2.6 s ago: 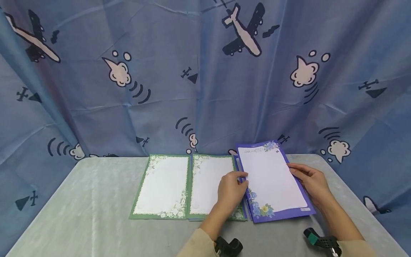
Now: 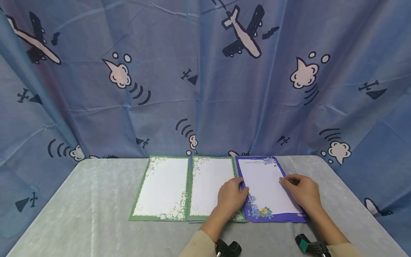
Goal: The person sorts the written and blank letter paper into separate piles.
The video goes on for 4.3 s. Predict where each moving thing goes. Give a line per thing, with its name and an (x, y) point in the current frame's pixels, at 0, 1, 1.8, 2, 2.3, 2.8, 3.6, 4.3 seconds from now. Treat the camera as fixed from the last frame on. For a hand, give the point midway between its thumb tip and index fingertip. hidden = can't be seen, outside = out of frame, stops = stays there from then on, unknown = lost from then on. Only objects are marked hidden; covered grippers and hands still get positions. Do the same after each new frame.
left hand: (252, 183) (233, 179) (202, 179) (203, 180) (203, 180) (203, 179) (206, 183) (206, 182)
right hand: (291, 180) (256, 187) (245, 182) (244, 183) (245, 184) (247, 182) stops

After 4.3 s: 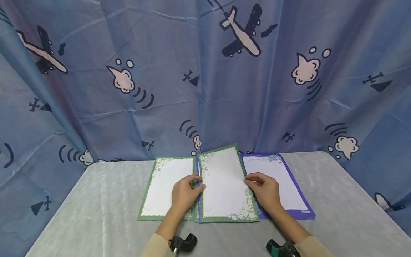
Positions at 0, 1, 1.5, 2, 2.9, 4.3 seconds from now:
green-bordered letter paper: (225, 183) (223, 183) (219, 184) (201, 174) (173, 167) (170, 187)
left hand: (211, 182) (208, 173) (203, 167) (187, 161) (160, 156) (161, 173)
right hand: (251, 179) (250, 174) (249, 171) (234, 166) (204, 157) (197, 178)

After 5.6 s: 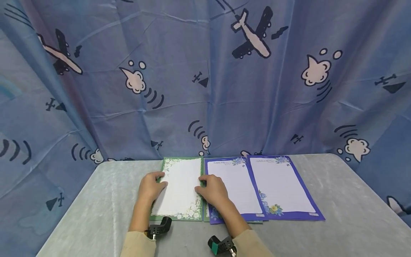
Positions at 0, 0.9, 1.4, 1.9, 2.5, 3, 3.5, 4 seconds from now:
left hand: (172, 177) (168, 176) (173, 174) (213, 179) (218, 183) (219, 184) (218, 184) (218, 181)
right hand: (204, 183) (202, 185) (209, 178) (237, 176) (255, 180) (256, 181) (255, 180) (256, 177)

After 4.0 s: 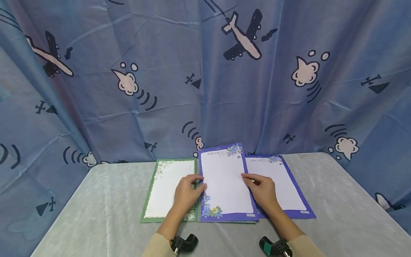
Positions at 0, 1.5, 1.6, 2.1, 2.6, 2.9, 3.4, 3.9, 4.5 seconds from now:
purple-bordered letter paper: (227, 183) (230, 176) (232, 176) (238, 170) (263, 159) (281, 157) (278, 166) (276, 171) (278, 179)
left hand: (212, 181) (218, 171) (219, 170) (222, 162) (248, 149) (260, 148) (259, 154) (257, 162) (261, 172)
right hand: (250, 177) (258, 166) (259, 164) (268, 156) (296, 146) (314, 144) (312, 150) (305, 156) (303, 166)

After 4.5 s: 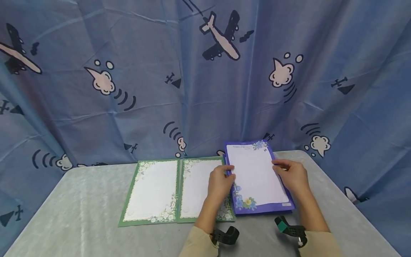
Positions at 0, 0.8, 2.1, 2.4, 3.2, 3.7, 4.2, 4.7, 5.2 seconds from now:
left hand: (241, 170) (242, 178) (245, 176) (250, 176) (247, 183) (244, 185) (245, 183) (230, 178) (196, 178)
right hand: (281, 164) (276, 172) (279, 173) (281, 172) (281, 176) (282, 176) (277, 176) (276, 175) (254, 169)

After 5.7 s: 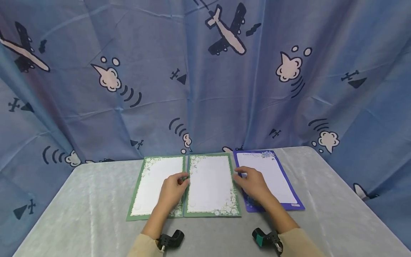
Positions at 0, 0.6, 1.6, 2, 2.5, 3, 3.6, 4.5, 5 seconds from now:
left hand: (197, 177) (198, 178) (200, 182) (200, 182) (200, 182) (200, 181) (200, 182) (203, 172) (205, 172)
right hand: (241, 172) (236, 176) (236, 178) (236, 178) (236, 178) (236, 178) (235, 177) (233, 170) (227, 170)

